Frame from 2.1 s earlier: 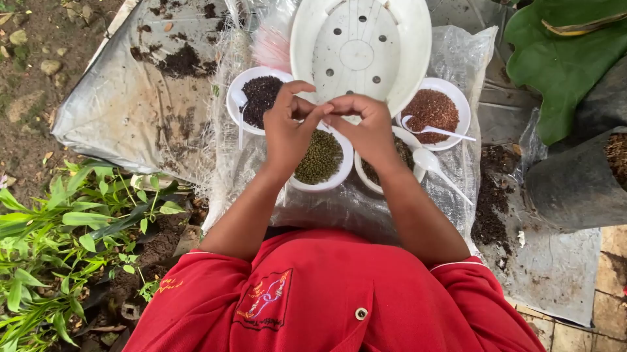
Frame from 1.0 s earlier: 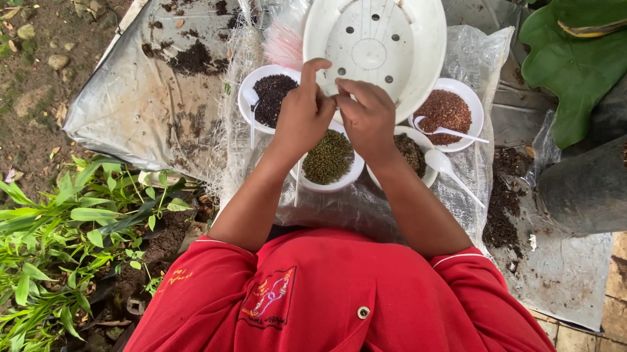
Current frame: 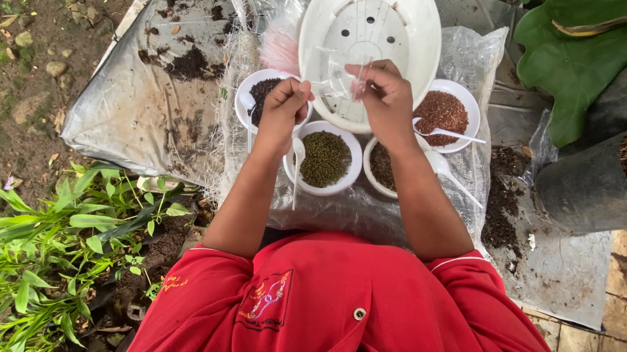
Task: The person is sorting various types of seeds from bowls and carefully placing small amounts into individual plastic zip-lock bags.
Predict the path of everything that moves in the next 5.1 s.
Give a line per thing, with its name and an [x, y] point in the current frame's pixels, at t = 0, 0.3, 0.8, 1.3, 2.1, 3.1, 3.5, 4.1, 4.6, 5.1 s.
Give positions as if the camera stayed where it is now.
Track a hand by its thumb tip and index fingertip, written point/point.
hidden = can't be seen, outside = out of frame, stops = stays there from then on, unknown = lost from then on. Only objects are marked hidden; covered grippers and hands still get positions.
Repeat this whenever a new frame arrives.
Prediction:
small clear zip-lock bag (reddish seeds): [333, 75] [328, 76] [325, 83] [323, 87] [365, 100] [398, 109] [396, 105] [408, 109] [414, 103] [426, 96]
bluish-white plastic spoon: [446, 132] [446, 132] [446, 132] [446, 132] [439, 131] [460, 124] [445, 124] [452, 120] [458, 117] [465, 118]
left hand: [307, 84]/[306, 102] [305, 91]/[301, 107] [347, 110]/[332, 64] [334, 109]/[324, 68] [376, 119]/[370, 77] [416, 129]/[410, 86] [411, 125]/[405, 84] [425, 131]/[420, 85] [431, 115]/[426, 80] [440, 114]/[436, 78]
right hand: [357, 88]/[348, 67] [347, 91]/[345, 65] [337, 88]/[327, 83] [334, 95]/[323, 83] [449, 139]/[450, 128] [468, 140]/[460, 128] [459, 140]/[447, 130] [487, 128]/[480, 115] [465, 137]/[461, 123] [477, 133]/[471, 124]

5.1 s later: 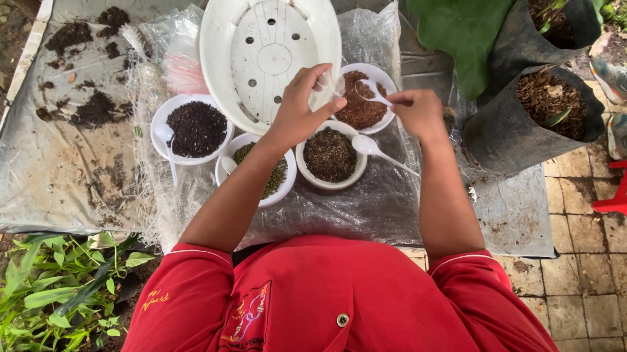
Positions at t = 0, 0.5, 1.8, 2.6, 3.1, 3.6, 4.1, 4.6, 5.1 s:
small clear zip-lock bag (reddish seeds): [326, 86] [346, 78] [340, 61] [356, 44] [350, 46] [354, 46] [355, 43] [348, 67] [346, 77]
bluish-white plastic spoon: [378, 96] [387, 81] [384, 91] [362, 96] stops
left hand: [341, 100]/[332, 66] [353, 95]/[350, 55] [326, 44]/[349, 32] [347, 75]/[348, 53] [343, 79]/[343, 51] [344, 81]/[340, 44] [344, 71]/[343, 51] [347, 71]/[345, 67] [345, 68]/[345, 61]
right hand: [393, 106]/[386, 100] [409, 86]/[398, 83] [383, 94]/[383, 83] [355, 70]/[355, 61] [349, 76]/[351, 66] [355, 66]/[347, 66] [353, 62]/[346, 60] [350, 70]/[351, 68] [353, 66]/[354, 70]

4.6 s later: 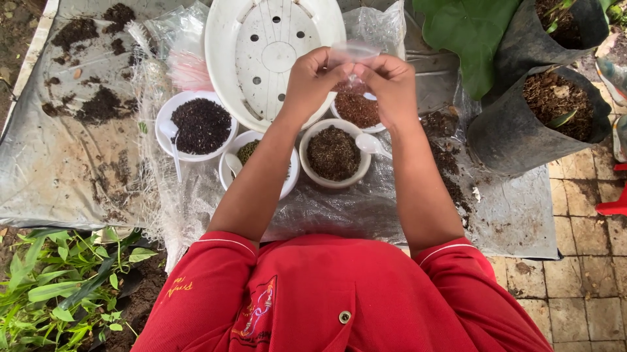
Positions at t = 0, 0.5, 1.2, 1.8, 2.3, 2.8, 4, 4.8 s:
small clear zip-lock bag (reddish seeds): [354, 65] [351, 75] [345, 75] [333, 69] [274, 83] [242, 89] stops
small clear zip-lock bag (brown seeds): hidden hidden hidden hidden hidden hidden [197, 48] [306, 78]
left hand: [352, 69]/[351, 64] [351, 65]/[351, 58] [348, 79]/[352, 61] [334, 74]/[333, 52] [272, 78]/[280, 81] [208, 69]/[231, 77] [199, 47]/[192, 53] [299, 73]/[283, 39]
right hand: [356, 67]/[357, 65] [359, 64]/[360, 68] [362, 55]/[358, 51] [338, 89]/[338, 80] [330, 97]/[329, 85] [336, 103]/[333, 92] [303, 124]/[299, 114] [307, 78]/[308, 63]

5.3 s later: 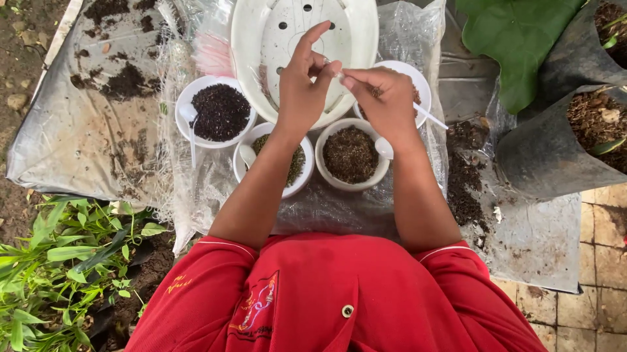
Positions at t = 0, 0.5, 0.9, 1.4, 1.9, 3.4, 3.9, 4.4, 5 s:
small clear zip-lock bag (brown seeds): [338, 76] [366, 91] [355, 87] [364, 100] [362, 82] [359, 77] [365, 88] [363, 85] [358, 82]
left hand: [337, 62]/[326, 25] [360, 98]/[363, 46] [349, 92]/[356, 56] [359, 118]/[379, 62] [339, 86]/[348, 74] [343, 91]/[310, 42] [379, 110]/[368, 59] [383, 109]/[363, 59] [378, 107]/[359, 53]
right hand: [346, 79]/[343, 71] [381, 73]/[376, 76] [364, 81]/[357, 77] [376, 93]/[362, 98] [386, 88]/[373, 75] [385, 82]/[371, 66] [376, 88]/[363, 77] [366, 85]/[356, 79] [359, 75]/[357, 75]

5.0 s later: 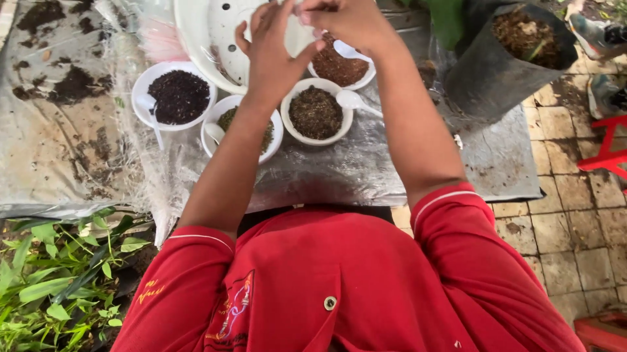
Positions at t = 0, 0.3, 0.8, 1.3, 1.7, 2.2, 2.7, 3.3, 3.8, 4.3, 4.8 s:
small clear zip-lock bag (brown seeds): [305, 24] [293, 12] [291, 9] [287, 10] [287, 17] [257, 51] [265, 61] [276, 79] [283, 82] [300, 92] [298, 72]
white plastic spoon: [362, 105] [362, 105] [362, 105] [362, 105] [362, 105] [360, 101] [346, 94] [337, 106] [338, 100] [337, 82] [346, 60]
left hand: [328, 43]/outside [314, 30]/outside [311, 33]/outside [306, 29]/outside [305, 35]/outside [270, 54]/[253, 23] [280, 71]/[257, 38] [291, 88]/[271, 51] [303, 94]/[277, 60] [317, 109]/[302, 70] [317, 84]/[301, 55]
right hand: [304, 18]/[303, 18] [297, 3]/[300, 6] [295, 7]/[291, 13] outside/[288, 7] [295, 6]/[288, 10] [372, 108]/[367, 102] [353, 101]/[347, 92] [346, 107]/[342, 119] [345, 99]/[340, 100] [346, 83]/[341, 85] [355, 65]/[348, 56]

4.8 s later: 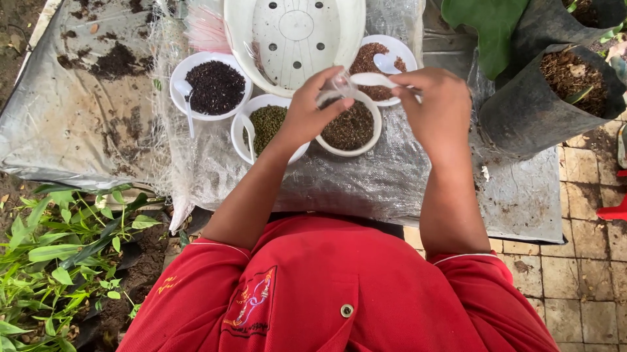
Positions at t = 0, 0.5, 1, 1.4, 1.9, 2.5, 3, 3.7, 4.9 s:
small clear zip-lock bag (brown seeds): [338, 88] [313, 78] [312, 81] [334, 92] [328, 79] [336, 72] [344, 63] [346, 74] [335, 89]
white plastic spoon: [388, 83] [370, 115] [368, 120] [388, 87] [383, 86] [358, 115] stops
left hand: [355, 104]/[343, 71] [288, 58]/[329, 52] [309, 73]/[321, 50] [355, 110]/[338, 73] [339, 85]/[334, 60] [311, 54]/[348, 53] [333, 85]/[332, 74] [330, 81]/[334, 77] [336, 80]/[338, 85]
right hand: [396, 89]/[391, 80] [376, 115]/[372, 112] [374, 119]/[370, 119] [404, 93]/[394, 87] [393, 89]/[387, 82] [348, 83]/[346, 81] [342, 88]/[345, 76] [341, 89]/[344, 75] [343, 84]/[342, 72]

